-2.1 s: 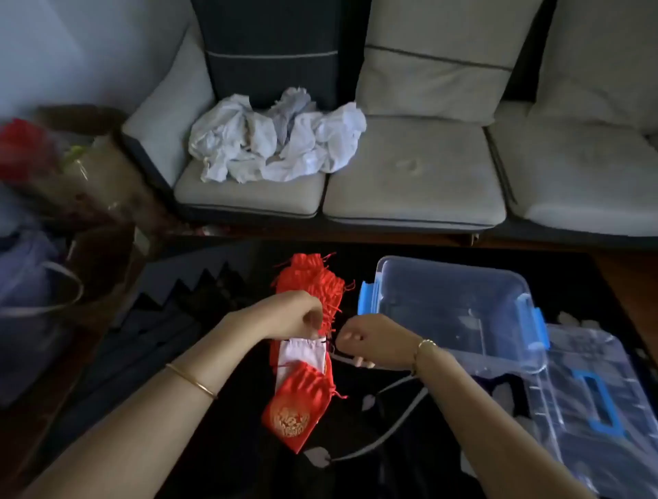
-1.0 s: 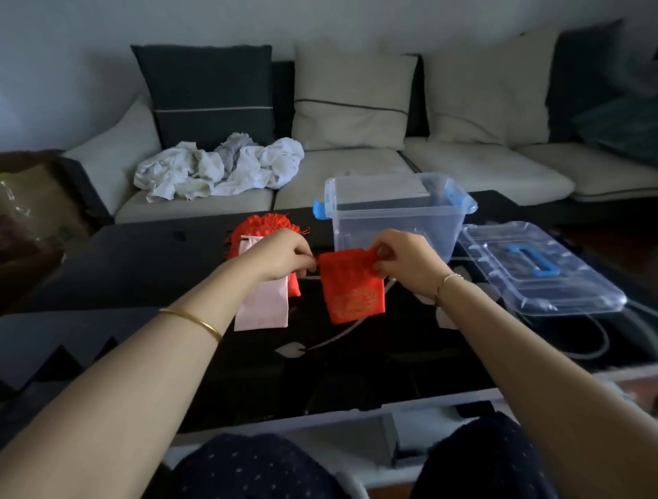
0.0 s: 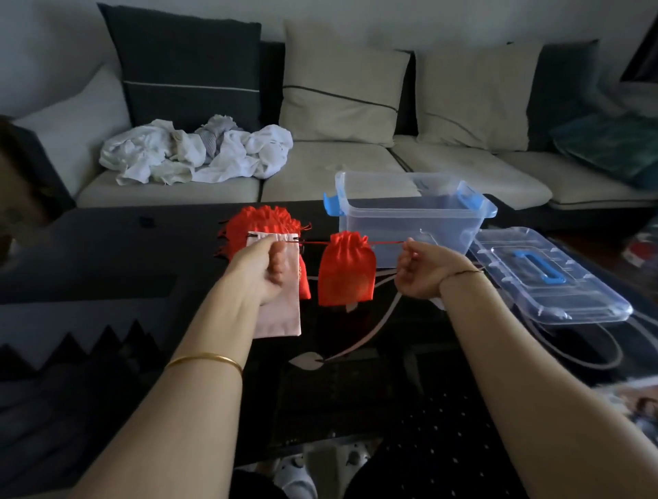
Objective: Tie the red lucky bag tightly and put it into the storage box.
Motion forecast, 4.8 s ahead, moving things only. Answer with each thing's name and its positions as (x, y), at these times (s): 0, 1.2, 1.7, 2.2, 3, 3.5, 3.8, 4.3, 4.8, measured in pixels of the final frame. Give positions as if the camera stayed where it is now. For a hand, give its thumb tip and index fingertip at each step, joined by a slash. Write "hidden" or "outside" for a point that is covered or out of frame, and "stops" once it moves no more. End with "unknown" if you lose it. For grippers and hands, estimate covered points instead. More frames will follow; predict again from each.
red drawstring lucky bag: (347, 272) (401, 288) (379, 288) (384, 302) (387, 277) (389, 290) (412, 313) (400, 298) (377, 289)
left hand: (278, 239)/(283, 248) (383, 228)/(392, 228) (377, 239)/(394, 224) (373, 226)/(387, 200) (340, 234)/(353, 258) (363, 224)/(375, 238) (391, 252)/(388, 256) (366, 237)/(371, 248) (362, 236)/(368, 248)
right hand: (402, 242)/(407, 249) (402, 223)/(409, 243) (397, 236)/(376, 229) (370, 242)/(365, 250) (410, 228)/(419, 240) (411, 223)/(410, 234) (390, 211)/(383, 232) (370, 257)/(377, 251) (361, 253)/(361, 250)

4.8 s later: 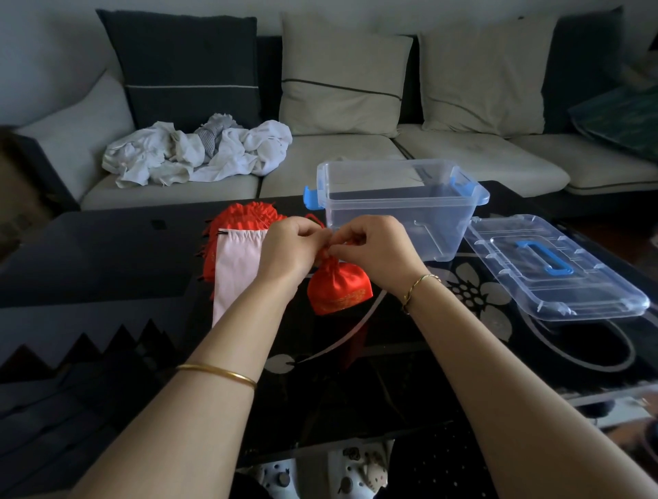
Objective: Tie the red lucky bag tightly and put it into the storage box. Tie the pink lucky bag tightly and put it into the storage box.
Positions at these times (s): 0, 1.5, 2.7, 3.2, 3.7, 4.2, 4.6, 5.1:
red drawstring lucky bag: (338, 286) (352, 280) (344, 233) stops
pink drawstring lucky bag: (237, 273) (237, 273) (237, 273) (237, 273) (245, 319) (263, 311) (300, 284) (313, 281)
left hand: (330, 230)/(335, 241) (333, 237)/(325, 243) (319, 199)/(322, 204) (243, 238)/(247, 215) (250, 258)/(252, 250) (280, 250)/(276, 241) (299, 250)/(297, 221) (313, 243)/(312, 243)
right hand: (327, 248)/(329, 244) (367, 236)/(360, 226) (352, 214)/(355, 224) (312, 194)/(304, 191) (278, 275)/(295, 263) (309, 246)/(309, 247) (345, 218)/(346, 217) (340, 232)/(334, 224)

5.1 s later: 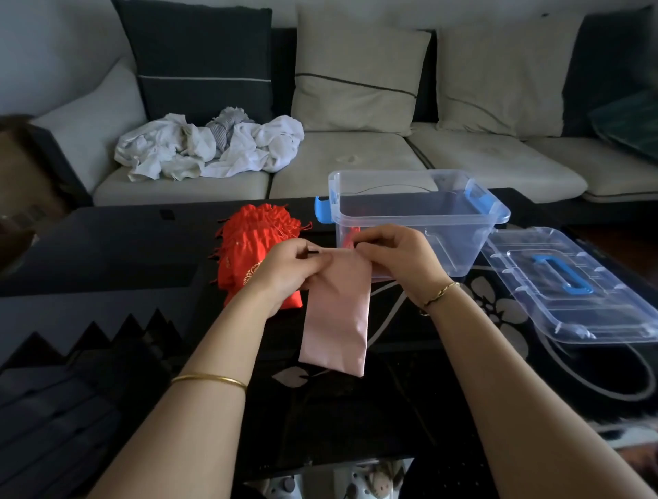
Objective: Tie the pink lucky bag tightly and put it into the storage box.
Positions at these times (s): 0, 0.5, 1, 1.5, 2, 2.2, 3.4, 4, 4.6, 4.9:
pink drawstring lucky bag: (337, 310) (337, 303) (341, 299) (344, 289) (355, 288) (354, 288) (350, 293) (352, 298) (350, 301) (347, 301)
left hand: (330, 257)/(329, 258) (310, 257)/(316, 259) (285, 238)/(286, 254) (349, 218)/(358, 223) (357, 247)/(364, 258) (350, 239)/(362, 247) (341, 231)/(348, 233) (327, 247)/(342, 240) (341, 236)/(348, 232) (358, 236)/(362, 233)
right hand: (358, 248)/(353, 239) (390, 239)/(388, 233) (432, 231)/(429, 251) (428, 223)/(416, 236) (378, 227)/(369, 241) (369, 251)/(360, 244) (360, 235)/(359, 240) (342, 263)/(342, 249) (349, 247)/(342, 247) (360, 238)/(353, 245)

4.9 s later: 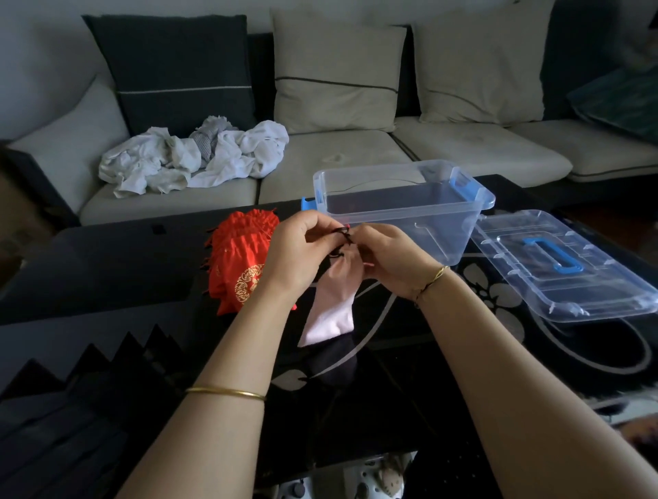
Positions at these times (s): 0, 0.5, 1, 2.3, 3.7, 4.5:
pink drawstring lucky bag: (334, 297) (333, 280) (346, 273) (350, 303) (329, 303) (348, 277)
left hand: (344, 233)/(347, 229) (339, 230)/(341, 227) (310, 215)/(318, 222) (346, 252)/(352, 259) (317, 237)/(316, 221) (326, 234)/(324, 237)
right hand: (347, 235)/(340, 243) (358, 231)/(351, 235) (363, 220)/(355, 219) (357, 208)/(354, 230) (346, 240)/(350, 252) (356, 235)/(361, 247)

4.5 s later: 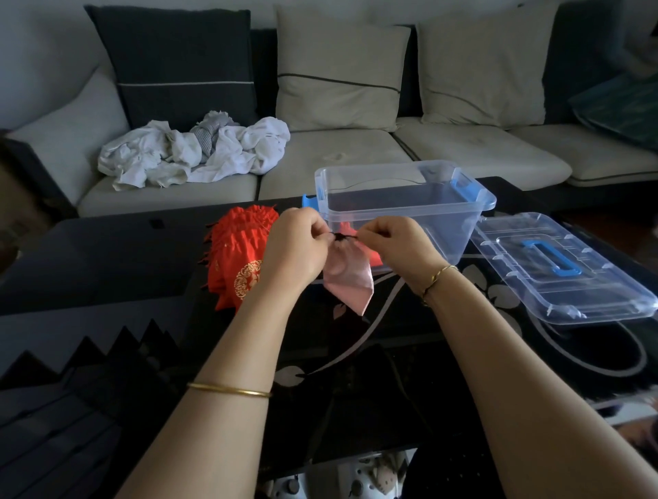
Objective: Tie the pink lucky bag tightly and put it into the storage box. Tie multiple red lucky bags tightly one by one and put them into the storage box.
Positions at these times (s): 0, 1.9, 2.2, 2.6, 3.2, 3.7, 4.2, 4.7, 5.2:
pink drawstring lucky bag: (349, 275) (353, 220) stops
red drawstring lucky bag: (245, 273) (245, 273) (256, 269) (290, 268) (350, 276) (353, 277) (352, 279) (343, 266) (349, 303)
left hand: (327, 231)/(325, 234) (244, 230)/(237, 219) (241, 243)/(233, 235) (297, 243)/(297, 226) (308, 246)/(316, 251) (304, 242)/(313, 245) (282, 240)/(281, 256) (261, 233)/(267, 235) (355, 229)/(362, 223)
right hand: (357, 232)/(362, 245) (349, 182)/(346, 181) (303, 237)/(295, 234) (315, 246)/(310, 238) (388, 252)/(384, 257) (393, 250)/(387, 251) (407, 237)/(415, 250) (423, 234)/(433, 236) (366, 189)/(357, 216)

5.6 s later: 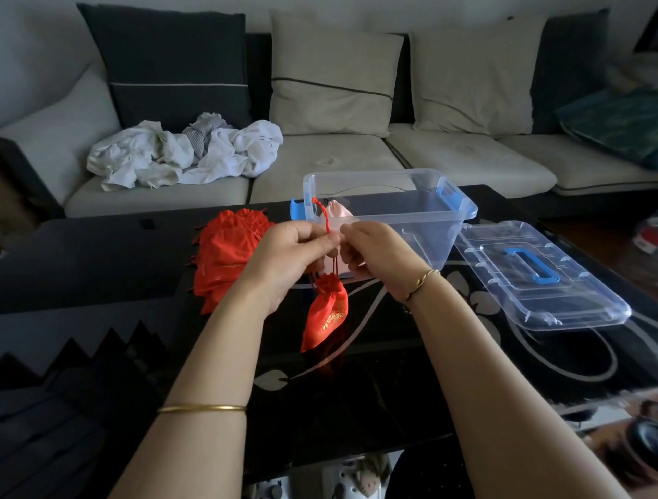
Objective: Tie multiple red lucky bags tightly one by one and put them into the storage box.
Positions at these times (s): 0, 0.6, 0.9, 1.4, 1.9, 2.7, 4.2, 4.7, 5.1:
red drawstring lucky bag: (326, 312) (331, 309) (318, 323) (328, 293) (328, 317) (321, 309) (326, 293) (337, 201) (337, 217)
left hand: (337, 236)/(344, 240) (333, 240)/(352, 220) (325, 233)/(338, 209) (278, 242)/(294, 250) (335, 258)/(336, 261) (317, 248)/(323, 254) (299, 247)/(307, 254) (272, 220)/(280, 221) (220, 242)/(212, 231)
right hand: (342, 225)/(339, 251) (333, 242)/(319, 251) (332, 246)/(320, 258) (359, 232)/(367, 241) (344, 213)/(338, 232) (323, 262)/(323, 255) (329, 276)/(339, 256) (346, 190)/(348, 189) (350, 208)/(352, 207)

